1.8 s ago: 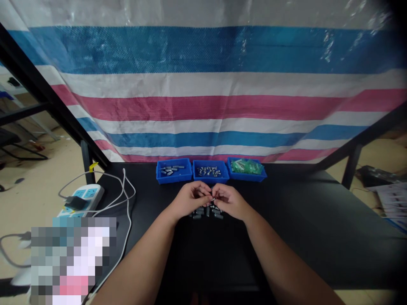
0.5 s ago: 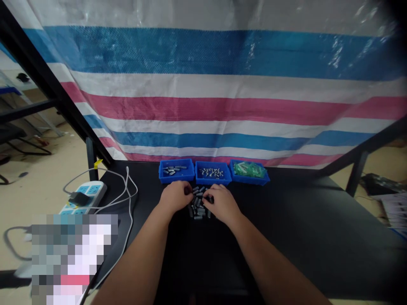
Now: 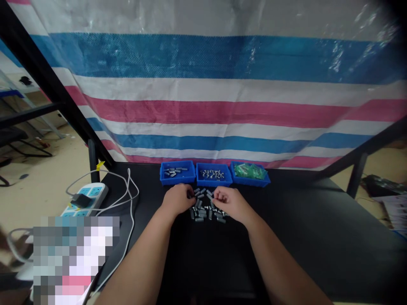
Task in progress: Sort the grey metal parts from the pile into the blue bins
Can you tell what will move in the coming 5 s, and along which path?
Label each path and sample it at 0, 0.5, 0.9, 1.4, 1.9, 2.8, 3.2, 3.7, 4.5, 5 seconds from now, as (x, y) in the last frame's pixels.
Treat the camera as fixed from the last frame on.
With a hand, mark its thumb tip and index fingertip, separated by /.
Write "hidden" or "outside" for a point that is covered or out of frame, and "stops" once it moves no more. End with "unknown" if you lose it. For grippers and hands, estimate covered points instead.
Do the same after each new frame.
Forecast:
left hand: (193, 199)/(193, 197) (195, 201)/(194, 201) (199, 200)/(198, 199) (190, 196)/(193, 195) (194, 203)/(198, 201) (192, 193)/(195, 191) (193, 191)/(195, 190) (193, 188)/(194, 187) stops
right hand: (211, 199)/(217, 201) (208, 195)/(209, 194) (207, 199)/(203, 194) (214, 189)/(216, 181) (212, 193)/(210, 193) (214, 188)/(217, 178) (195, 213)/(192, 210) (196, 210)/(195, 214) (210, 208)/(206, 207) (209, 205)/(208, 208)

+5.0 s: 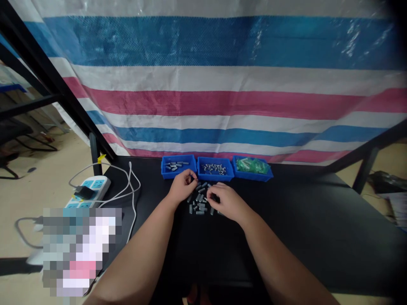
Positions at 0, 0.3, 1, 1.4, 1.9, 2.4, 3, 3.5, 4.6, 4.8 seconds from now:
small silver screw: hidden hidden hidden (196, 202) (216, 172) hidden hidden hidden hidden hidden
small silver screw: hidden hidden hidden hidden hidden (190, 204) (201, 184) hidden hidden hidden
right hand: (210, 199)/(209, 202) (207, 202)/(206, 203) (213, 185)/(210, 184) (202, 203)/(197, 204) (217, 175)/(219, 171) (193, 205)/(190, 204) (205, 188)/(198, 185) (196, 207)/(191, 206) (224, 175)/(222, 172) (225, 190)/(222, 191)

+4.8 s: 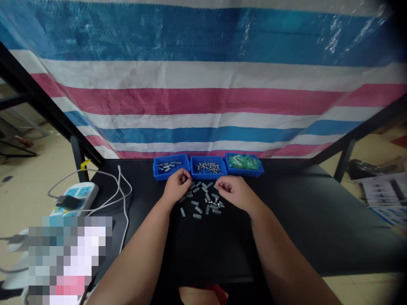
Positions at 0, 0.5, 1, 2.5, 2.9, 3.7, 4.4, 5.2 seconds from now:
right hand: (218, 188)/(216, 189) (222, 206)/(219, 203) (221, 181)/(222, 181) (220, 179)/(220, 176) (212, 193)/(207, 189) (220, 177)/(217, 177) (218, 207)/(213, 202) (215, 204)/(214, 202)

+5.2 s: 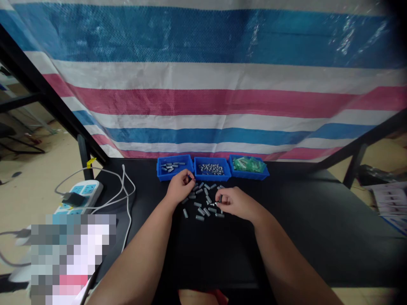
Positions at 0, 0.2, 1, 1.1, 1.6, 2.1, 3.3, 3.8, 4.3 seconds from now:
small silver screw: hidden hidden hidden hidden hidden hidden hidden (213, 201) (221, 183)
right hand: (219, 206)/(217, 204) (218, 205)/(216, 204) (224, 177)/(225, 169) (222, 181)/(221, 177) (217, 204)/(217, 205) (224, 177)/(226, 168) (216, 186)/(214, 177) (216, 202)/(215, 203) (220, 186)/(223, 186)

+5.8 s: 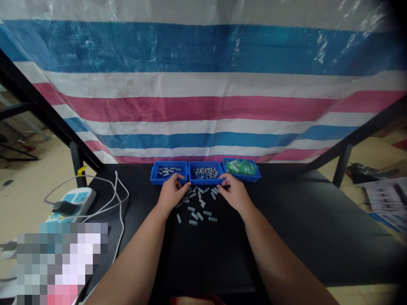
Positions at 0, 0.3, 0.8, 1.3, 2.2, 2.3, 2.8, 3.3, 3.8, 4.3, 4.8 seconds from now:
grey metal cylinder: hidden hidden (217, 190) (216, 193) (221, 191) (223, 189) (222, 190) (221, 192) (204, 196) (193, 189) (167, 169)
left hand: (189, 184)/(184, 181) (189, 183)/(184, 182) (188, 185)/(185, 181) (186, 186)/(185, 181) (186, 185)/(185, 180) (186, 185)/(185, 180) (186, 185)/(185, 180) (186, 185)/(186, 180) (203, 204)/(204, 196) (196, 192)/(192, 189) (172, 172)/(167, 169)
right hand: (219, 185)/(219, 180) (220, 185)/(219, 180) (221, 188)/(226, 184) (218, 199)/(214, 193) (221, 191)/(222, 190) (222, 190)/(224, 189) (223, 192)/(224, 191) (220, 194)/(223, 194) (207, 198)/(208, 197) (209, 192)/(211, 193) (211, 199)/(217, 197)

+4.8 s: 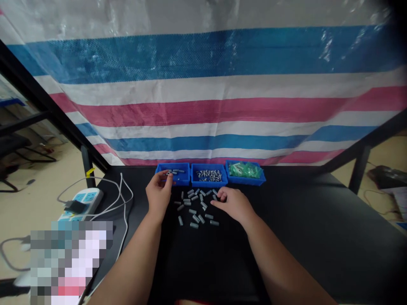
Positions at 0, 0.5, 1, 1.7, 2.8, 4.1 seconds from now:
grey metal cylinder: (215, 197) (204, 203) (195, 194) (172, 174) hidden hidden
grey metal cylinder: hidden hidden hidden (215, 192) (196, 196) hidden
grey metal cylinder: hidden hidden hidden hidden (209, 194) (203, 203)
left hand: (173, 175)/(169, 171) (199, 202)/(200, 198) (197, 196)/(197, 194) (177, 176)/(173, 171) (198, 197)/(197, 195) (201, 206)/(202, 200)
right hand: (213, 202)/(219, 200) (206, 207)/(208, 204) (211, 197)/(212, 199) (217, 194)/(219, 194) (210, 199)/(209, 194) (204, 205)/(204, 205)

